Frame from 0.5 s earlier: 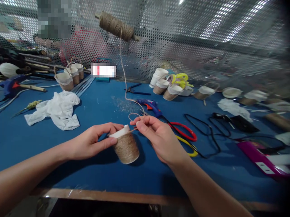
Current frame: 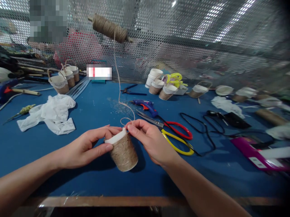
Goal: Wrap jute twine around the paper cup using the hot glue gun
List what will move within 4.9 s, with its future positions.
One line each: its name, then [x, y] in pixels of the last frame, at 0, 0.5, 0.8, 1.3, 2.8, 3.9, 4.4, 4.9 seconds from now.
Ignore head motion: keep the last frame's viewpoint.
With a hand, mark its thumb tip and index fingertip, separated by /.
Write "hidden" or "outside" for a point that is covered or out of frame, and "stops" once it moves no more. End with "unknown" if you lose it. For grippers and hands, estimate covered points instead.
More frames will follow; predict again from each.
twine-wrapped paper cup: [122, 150] [123, 150] [121, 146] [123, 149] [122, 148] [121, 141] [120, 138] [118, 134]
blue hot glue gun: [146, 107] [146, 107] [146, 107] [146, 107] [146, 107] [146, 105] [162, 118] [156, 137]
jute twine strand: [129, 119] [129, 116] [131, 114] [125, 116] [118, 120] [116, 113] [116, 113] [113, 111]
left hand: [112, 144]/[115, 150] [110, 144]/[117, 146] [109, 141]/[116, 142] [109, 144]/[114, 148] [121, 141]/[117, 147] [115, 141]/[110, 148] [114, 135]/[112, 142] [113, 133]/[112, 140]
right hand: [127, 125]/[129, 130] [126, 123]/[128, 130] [131, 120]/[127, 125] [126, 124]/[128, 132] [122, 131]/[122, 132] [143, 105]/[144, 104] [150, 129]/[149, 131] [150, 144]/[139, 146]

